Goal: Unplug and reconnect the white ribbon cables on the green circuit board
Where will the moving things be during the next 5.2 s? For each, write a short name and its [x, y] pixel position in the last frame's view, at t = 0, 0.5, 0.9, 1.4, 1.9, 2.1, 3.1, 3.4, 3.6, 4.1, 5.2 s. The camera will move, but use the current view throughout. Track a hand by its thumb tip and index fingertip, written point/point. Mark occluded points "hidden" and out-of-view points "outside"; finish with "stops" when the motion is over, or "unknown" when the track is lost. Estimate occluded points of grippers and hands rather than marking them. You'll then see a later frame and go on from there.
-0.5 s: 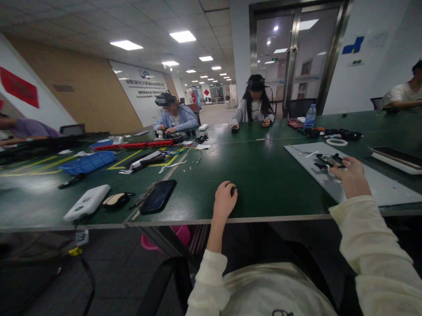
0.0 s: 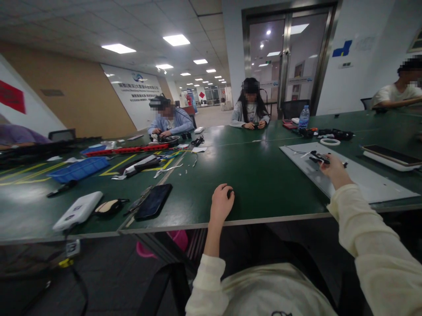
green circuit board in black frame: [322, 159] [324, 152] [322, 133] [273, 158] [251, 176] stops
long white ribbon strip: [306, 154] [306, 154] [306, 154] [306, 154] [306, 154] [306, 154] [306, 154] [302, 153] [301, 152] hidden [234, 176]
left hand: [231, 192]/[233, 190] [232, 192]/[234, 190] [232, 192]/[234, 191] [231, 191]/[233, 187] [229, 190]/[232, 184] [229, 190]/[233, 185] [249, 167]/[249, 163] [248, 171]/[249, 168] [248, 172]/[249, 170] [247, 172]/[249, 170] [248, 176]/[250, 172]
right hand: [326, 157]/[323, 157] [324, 151]/[327, 149] [326, 130]/[330, 127] [276, 159]/[275, 154] [258, 178]/[257, 171] [262, 178]/[261, 171] unknown

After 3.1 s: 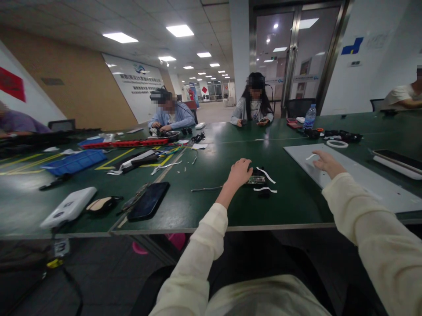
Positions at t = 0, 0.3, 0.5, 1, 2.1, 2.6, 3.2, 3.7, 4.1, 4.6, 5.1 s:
gray metal display panel: [349, 176] [349, 176] [349, 176] [349, 176] [349, 176] [347, 180] [344, 179] [327, 177] [324, 177] [317, 178] [292, 182]
green circuit board in black frame: [256, 179] [256, 178] [255, 178] [255, 178] [254, 180] [257, 179] [257, 178] [256, 177] [257, 172] [251, 163] [253, 156]
long white ribbon strip: [311, 157] [310, 156] [309, 155] hidden [236, 179] [238, 181] [239, 183] [237, 179] [238, 180] [232, 176] [232, 169]
curved white ribbon strip: [266, 175] [266, 175] [266, 175] [266, 175] [266, 175] [266, 175] [266, 175] [268, 174] [269, 167] [265, 156] [268, 147]
short white ribbon strip: [265, 190] [265, 190] [265, 190] [265, 190] [265, 190] [265, 190] [265, 190] [266, 188] [269, 183] [266, 174] [270, 168]
left hand: [252, 169]/[253, 164] [251, 172]/[252, 169] [251, 174]/[252, 171] [250, 174]/[251, 171] [251, 177]/[253, 173] [256, 178]/[251, 171] [258, 187]/[252, 172] [257, 187]/[249, 163] [258, 182]/[247, 155] [255, 174]/[240, 148] [257, 167]/[240, 139]

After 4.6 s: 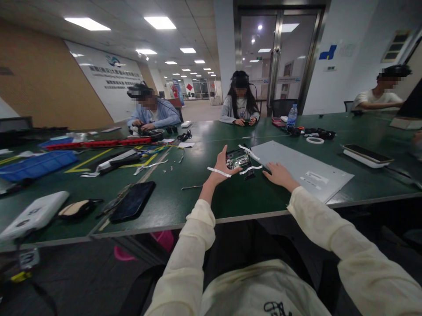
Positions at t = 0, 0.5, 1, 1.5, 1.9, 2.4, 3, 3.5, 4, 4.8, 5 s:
gray metal display panel: [297, 171] [275, 175] [254, 180] [246, 183] stops
green circuit board in black frame: [237, 160] [239, 153] [236, 143] [245, 166] [245, 172] [242, 175] [242, 176] [243, 176] [246, 175] [250, 176] [250, 174]
long white ribbon strip: [219, 172] [218, 165] [212, 154] [227, 170] [228, 178] [221, 182] [198, 210] [179, 222] [177, 219] [229, 180] [241, 170]
curved white ribbon strip: [249, 152] [251, 143] [250, 133] [256, 159] [256, 166] stops
short white ribbon strip: [251, 169] [254, 162] [254, 153] [259, 173] [258, 180] [257, 181] stops
left hand: [241, 169]/[226, 145] [242, 162]/[226, 137] [240, 155]/[222, 121] [249, 174]/[234, 150] [248, 180]/[235, 159] [240, 184]/[229, 163] [213, 196]/[209, 191] [198, 205]/[196, 196] [194, 202]/[195, 197] [240, 169]/[241, 166] [247, 166]/[249, 163]
right hand: [264, 171]/[267, 165] [249, 190]/[246, 178] [248, 208]/[238, 195] [249, 210]/[236, 198] [249, 212]/[238, 204] [255, 190]/[247, 184] [253, 192]/[252, 181] [254, 191]/[252, 181] [255, 190]/[254, 180] [263, 164]/[262, 165] [259, 163]/[260, 169]

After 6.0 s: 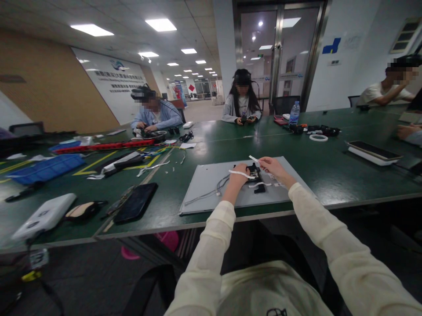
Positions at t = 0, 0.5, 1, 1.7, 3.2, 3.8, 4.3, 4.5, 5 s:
curved white ribbon strip: [255, 160] [253, 166] [255, 167] [252, 162] [253, 161] [255, 166] [256, 168] stops
left hand: [247, 169]/[248, 170] [246, 169]/[247, 166] [247, 171]/[251, 166] [245, 170]/[247, 156] [245, 170]/[245, 158] [247, 170]/[250, 165] stops
right hand: [259, 162]/[259, 164] [259, 167]/[256, 167] [260, 170]/[258, 167] [257, 163]/[256, 160] [258, 162]/[257, 159] [259, 167]/[257, 165] [261, 170]/[260, 167] [262, 171]/[262, 169] [269, 172]/[265, 169]

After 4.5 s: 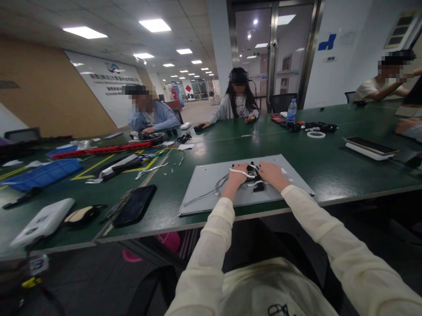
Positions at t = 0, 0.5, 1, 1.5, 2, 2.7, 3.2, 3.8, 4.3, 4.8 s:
long white ribbon strip: [241, 172] [240, 171] [235, 180] [247, 196] [240, 194] [248, 190] stops
left hand: [245, 171]/[248, 165] [245, 170]/[248, 165] [240, 170]/[246, 167] [252, 187]/[255, 182] [254, 179]/[254, 179] [255, 181]/[254, 184] [254, 184]/[253, 184] stops
right hand: [260, 170]/[261, 167] [267, 171]/[264, 167] [259, 177]/[262, 181] [261, 180]/[262, 181] [261, 176]/[261, 178] [263, 178]/[261, 174] [265, 180]/[264, 173] [262, 176]/[259, 172] [261, 193]/[254, 192] [263, 186]/[259, 186]

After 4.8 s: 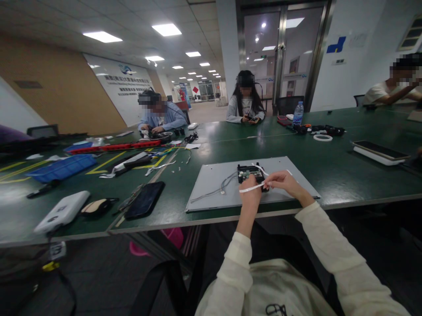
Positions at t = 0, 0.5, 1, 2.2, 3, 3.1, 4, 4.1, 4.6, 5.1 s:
long white ribbon strip: [253, 188] [264, 170] [264, 171] [227, 182] [226, 182] [226, 182] [225, 187] [225, 187] [223, 184] [222, 177]
left hand: [258, 183]/[256, 183] [256, 183]/[256, 182] [260, 189]/[263, 187] [225, 190]/[225, 179] [225, 186]/[226, 180] [225, 185]/[225, 180] [227, 186]/[222, 178] [226, 186]/[222, 178] [225, 185]/[222, 177] [222, 183]/[222, 175]
right hand: [268, 185]/[264, 185] [275, 168]/[272, 165] [273, 169]/[272, 166] [234, 187]/[231, 187] [233, 197]/[229, 193] [233, 200]/[228, 191] [232, 201]/[227, 192] [232, 201]/[227, 193] [232, 198]/[226, 190] [230, 195]/[222, 184]

